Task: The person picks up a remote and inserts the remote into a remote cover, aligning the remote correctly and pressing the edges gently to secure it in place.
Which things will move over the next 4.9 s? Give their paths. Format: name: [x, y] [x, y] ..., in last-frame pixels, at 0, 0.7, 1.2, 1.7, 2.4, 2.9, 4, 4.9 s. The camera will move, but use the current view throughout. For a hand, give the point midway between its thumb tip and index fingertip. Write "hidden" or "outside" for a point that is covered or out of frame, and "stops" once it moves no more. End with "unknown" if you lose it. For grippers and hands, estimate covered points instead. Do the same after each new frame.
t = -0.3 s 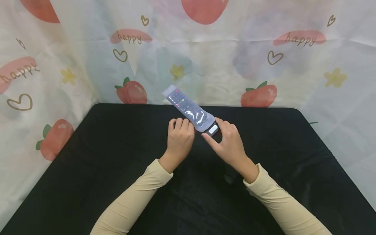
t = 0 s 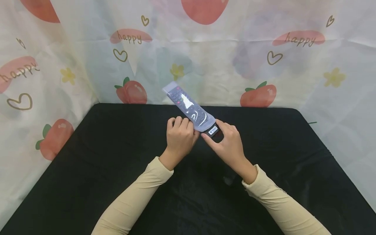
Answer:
black remote control: [196, 113] [195, 112] [197, 116] [194, 118] [194, 134] [194, 133] [198, 114] [194, 120]
translucent blue remote cover: [190, 108] [189, 107] [191, 110] [189, 114] [187, 132] [184, 132] [187, 107] [184, 113]
left hand: [198, 126] [198, 124] [199, 125] [201, 132] [203, 130] [193, 128] [203, 127] [206, 136]
right hand: [214, 128] [213, 126] [215, 128] [214, 130] [218, 134] [217, 136] [221, 125] [217, 130]

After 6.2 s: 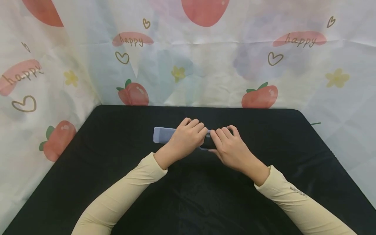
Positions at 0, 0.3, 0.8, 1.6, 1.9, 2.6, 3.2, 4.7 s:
black remote control: [203, 140] [205, 142] [204, 138] [199, 124] [198, 118] [197, 124] [194, 125] [200, 141]
translucent blue remote cover: [182, 137] [181, 139] [185, 134] [188, 117] [188, 111] [187, 118] [182, 119] [190, 139]
left hand: [209, 132] [210, 135] [206, 130] [202, 133] [209, 135] [210, 140] [205, 138] [190, 134]
right hand: [217, 140] [216, 143] [218, 138] [221, 129] [221, 126] [219, 131] [218, 131] [220, 142]

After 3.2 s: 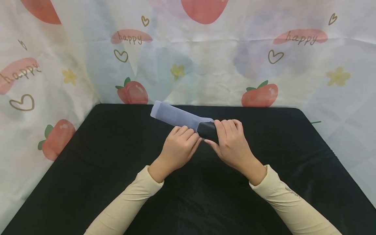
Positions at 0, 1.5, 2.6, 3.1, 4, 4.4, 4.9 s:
black remote control: [193, 124] [199, 140] [204, 139] [203, 142] [201, 142] [200, 141] [197, 141]
translucent blue remote cover: [181, 118] [189, 138] [192, 136] [192, 140] [192, 140] [191, 139] [187, 138]
left hand: [204, 138] [189, 133] [181, 129] [185, 133] [190, 135] [191, 134] [197, 136]
right hand: [217, 130] [220, 142] [230, 142] [227, 145] [223, 145] [222, 145] [217, 143]

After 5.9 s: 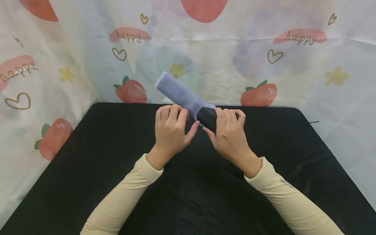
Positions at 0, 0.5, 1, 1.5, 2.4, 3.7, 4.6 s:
black remote control: [193, 106] [193, 111] [190, 112] [192, 114] [190, 118] [198, 137] [199, 139]
translucent blue remote cover: [184, 97] [183, 103] [180, 104] [182, 106] [180, 112] [180, 136] [184, 137]
left hand: [197, 117] [200, 123] [201, 126] [203, 128] [206, 133] [209, 130] [213, 133]
right hand: [216, 118] [213, 121] [212, 123] [214, 124] [212, 125] [219, 137] [223, 138]

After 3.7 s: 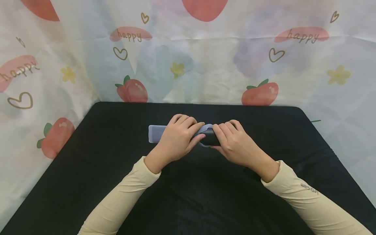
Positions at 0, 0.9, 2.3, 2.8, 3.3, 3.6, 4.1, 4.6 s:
black remote control: [199, 136] [200, 138] [203, 137] [205, 138] [203, 141] [202, 142] [204, 140] [208, 140]
translucent blue remote cover: [180, 135] [185, 136] [193, 136] [195, 137] [192, 139] [190, 139] [192, 137] [198, 138]
left hand: [210, 130] [214, 132] [190, 131] [197, 134] [201, 138] [203, 138] [205, 137] [195, 133]
right hand: [219, 137] [224, 137] [227, 139] [230, 140] [225, 143] [222, 144] [223, 142] [232, 143]

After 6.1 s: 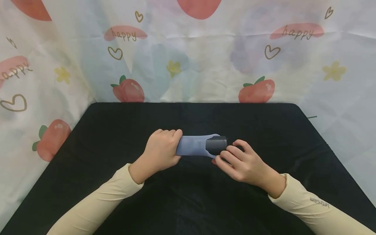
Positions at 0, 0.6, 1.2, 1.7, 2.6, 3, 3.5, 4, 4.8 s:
black remote control: [197, 146] [198, 143] [204, 135] [199, 125] [196, 131] [196, 139] [199, 145] [198, 149] [197, 146]
translucent blue remote cover: [189, 146] [190, 144] [196, 135] [193, 127] [189, 133] [189, 141] [191, 146] [190, 149] [191, 146]
left hand: [184, 143] [186, 143] [202, 135] [200, 128] [195, 134] [195, 142] [198, 148] [195, 150] [194, 147]
right hand: [224, 155] [230, 149] [228, 142] [221, 132] [226, 137] [226, 143] [224, 157] [235, 151] [237, 144]

